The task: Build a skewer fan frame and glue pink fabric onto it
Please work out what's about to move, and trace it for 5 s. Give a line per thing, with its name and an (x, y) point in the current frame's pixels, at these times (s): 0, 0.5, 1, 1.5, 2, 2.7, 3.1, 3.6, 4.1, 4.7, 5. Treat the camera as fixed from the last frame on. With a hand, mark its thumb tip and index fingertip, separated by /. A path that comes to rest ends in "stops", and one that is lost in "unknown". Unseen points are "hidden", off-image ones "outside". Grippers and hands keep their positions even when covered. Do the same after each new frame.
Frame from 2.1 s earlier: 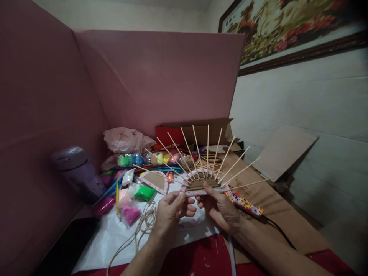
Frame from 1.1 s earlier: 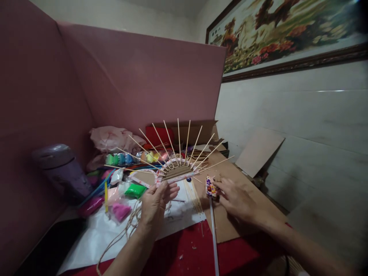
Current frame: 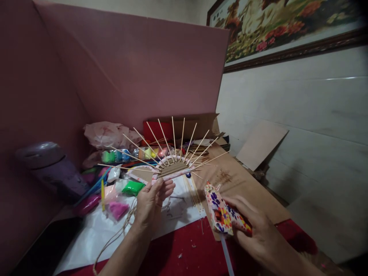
semicircular cardboard fan frame with skewers: (172, 166) (172, 167) (175, 173) (175, 174) stops
floral-patterned hot glue gun: (222, 212) (220, 211) (198, 185) (181, 177) (179, 175) (179, 176) stops
left hand: (165, 179)/(167, 180) (165, 179)/(168, 180) (170, 183)/(174, 186) (170, 184)/(175, 188) stops
right hand: (238, 225)/(220, 201) (237, 221)/(221, 199) (203, 204)/(202, 206) (182, 188)/(196, 196) (179, 183)/(193, 192) (181, 183)/(195, 193) (181, 183)/(194, 192) (181, 183)/(194, 193) (181, 185)/(196, 195) (183, 183)/(199, 195) (184, 183)/(198, 194)

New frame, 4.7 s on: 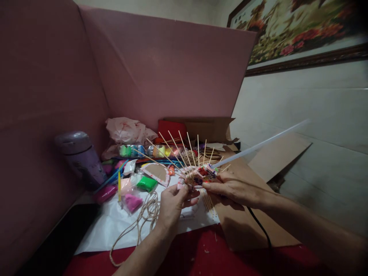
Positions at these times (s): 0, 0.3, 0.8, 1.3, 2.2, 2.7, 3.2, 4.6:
semicircular cardboard fan frame with skewers: (191, 176) (191, 176) (192, 176) (191, 176) (192, 177) (193, 176) (184, 171) (224, 158)
floral-patterned hot glue gun: (205, 174) (206, 174) (206, 174) (205, 174) (210, 169) (213, 166) hidden (251, 193)
left hand: (191, 184)/(193, 188) (190, 184)/(193, 189) (190, 184)/(193, 188) (191, 184)/(193, 187) (189, 183)/(193, 188) (189, 184)/(191, 188) (181, 178)/(182, 181) (196, 194)/(196, 196)
right hand: (205, 184)/(220, 198) (206, 184)/(219, 197) (205, 184)/(220, 198) (205, 185)/(221, 200) (208, 179)/(220, 195) (211, 176)/(220, 189) unknown

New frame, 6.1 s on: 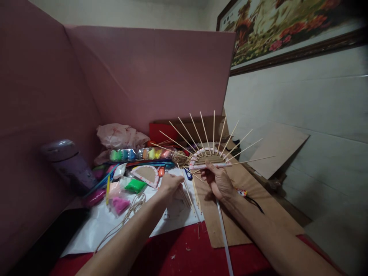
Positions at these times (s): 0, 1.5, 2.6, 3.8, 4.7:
semicircular cardboard fan frame with skewers: (209, 159) (194, 169) (193, 171) stops
right hand: (206, 163)/(207, 166) (190, 175)/(187, 180) (189, 178)/(186, 181) stops

